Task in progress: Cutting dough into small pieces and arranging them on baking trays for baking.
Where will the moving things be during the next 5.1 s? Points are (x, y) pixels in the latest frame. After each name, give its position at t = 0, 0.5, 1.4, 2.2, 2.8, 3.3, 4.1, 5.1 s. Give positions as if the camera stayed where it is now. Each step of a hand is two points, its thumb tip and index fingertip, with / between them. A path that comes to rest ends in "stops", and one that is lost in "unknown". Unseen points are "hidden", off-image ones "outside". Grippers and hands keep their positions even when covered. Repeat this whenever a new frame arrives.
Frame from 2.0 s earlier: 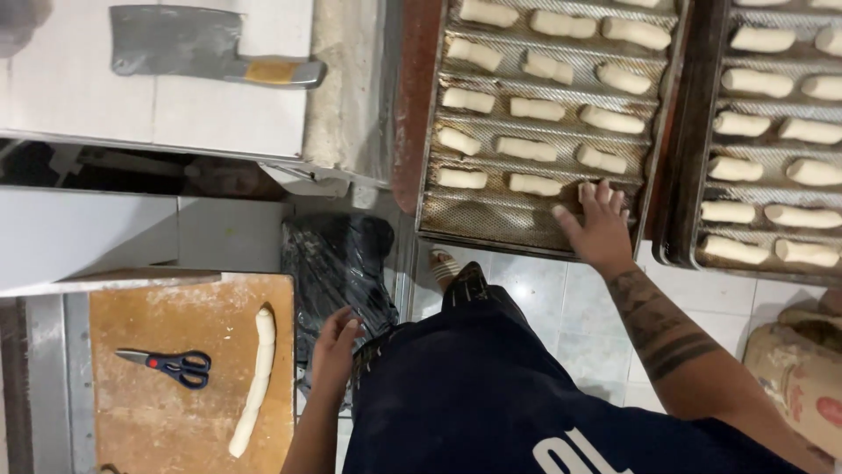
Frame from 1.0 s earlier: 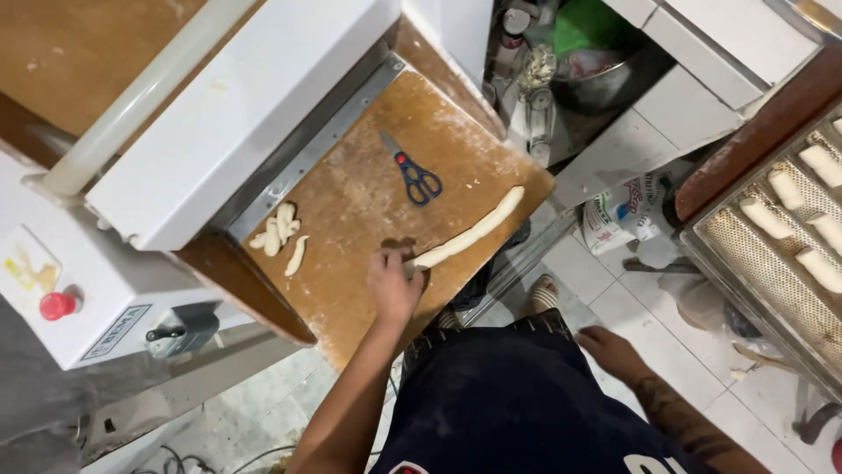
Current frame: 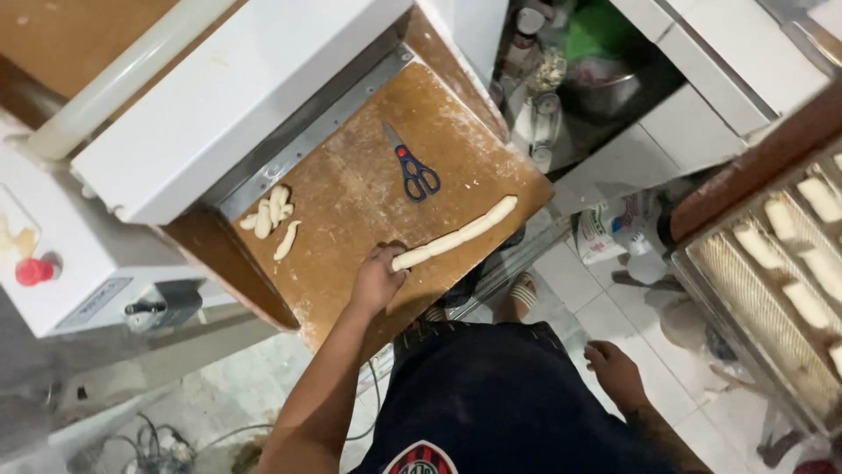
blue-handled scissors: (410, 165) (406, 161) (487, 303) (491, 289) (491, 256) (507, 169) (456, 165) (456, 165)
small dough piece: hidden hidden hidden hidden (432, 226) (405, 212) stops
small dough piece: hidden hidden hidden hidden (486, 211) (491, 210) (430, 225) (430, 225)
left hand: (405, 273)/(404, 253) (404, 278)/(391, 253) (415, 273)/(409, 250) (435, 255)/(429, 229) (431, 238)/(431, 219) (471, 231)/(473, 208) (422, 289)/(420, 273) (618, 338)/(609, 321)
right hand: (587, 348)/(585, 347) (407, 194)/(435, 166) (490, 324)/(484, 300) (482, 300)/(481, 289) (486, 273)/(488, 266) (497, 189)/(504, 156) (525, 251)/(532, 244) (739, 445)/(730, 445)

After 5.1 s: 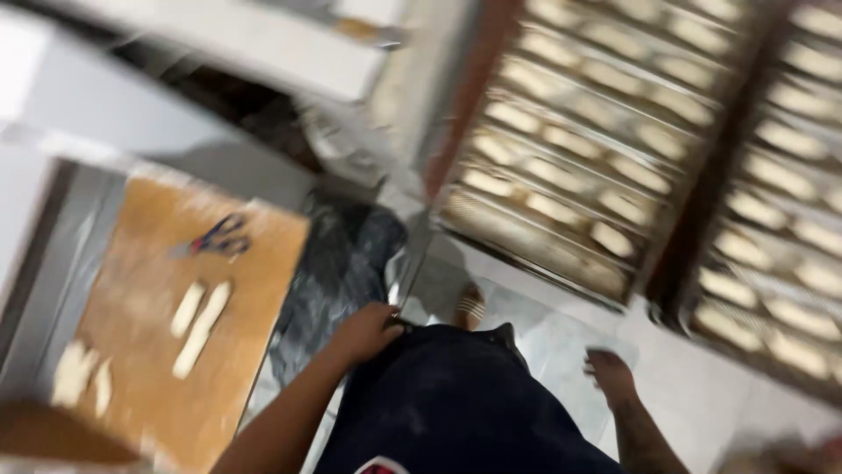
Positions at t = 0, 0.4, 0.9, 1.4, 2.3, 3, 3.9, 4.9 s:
small dough piece: (188, 355) (188, 355) (207, 356) (252, 329) (344, 273) (439, 259) (597, 276) (619, 296)
small dough piece: (187, 308) (187, 308) (187, 308) (187, 298) (362, 269) (530, 248) (540, 261) (540, 261)
small dough piece: (213, 307) (213, 307) (208, 308) (272, 307) (465, 215) (480, 226) stops
perforated metal baking tray with dough pieces: (592, 125) (592, 125) (592, 125) (592, 125) (592, 125) (592, 125) (592, 125) (622, 105)
left hand: (401, 329)/(399, 313) (285, 332)/(270, 322) (204, 365)/(195, 358) (195, 306)/(174, 286) (363, 281)/(355, 267) (454, 264)/(442, 256) (460, 279)/(459, 275) (475, 198)/(452, 182)
right hand: (587, 351)/(591, 351) (498, 310)/(508, 306) (208, 312)/(197, 301) (260, 318)/(265, 302) (471, 228)/(475, 221) (528, 262)/(540, 242) (600, 288)/(615, 278) (634, 291)/(658, 289)

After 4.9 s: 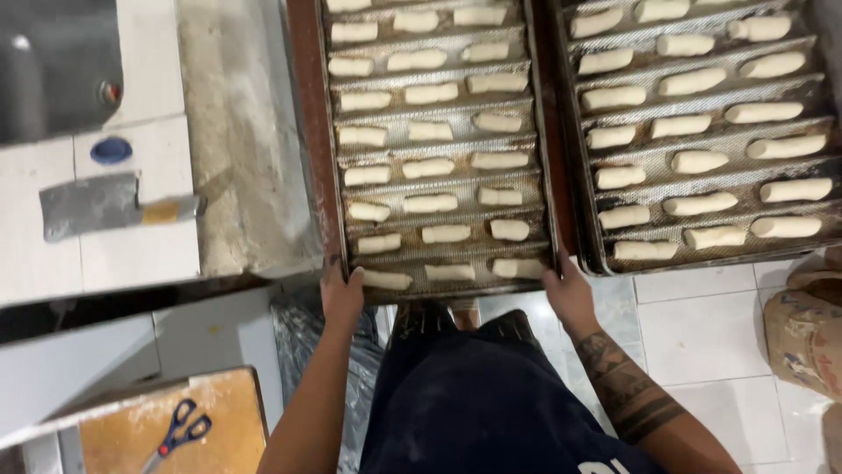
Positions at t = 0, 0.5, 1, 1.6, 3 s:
perforated metal baking tray with dough pieces: (432, 118) (429, 137) (456, 115) (679, 94) (727, 87)
left hand: (357, 268)/(336, 261) (329, 235)/(339, 253) (357, 240)/(353, 256) (566, 230)/(567, 232) (579, 244)/(554, 261)
right hand: (540, 265)/(564, 247) (553, 223)/(562, 240) (616, 219)/(608, 250) outside (790, 318)/(776, 330)

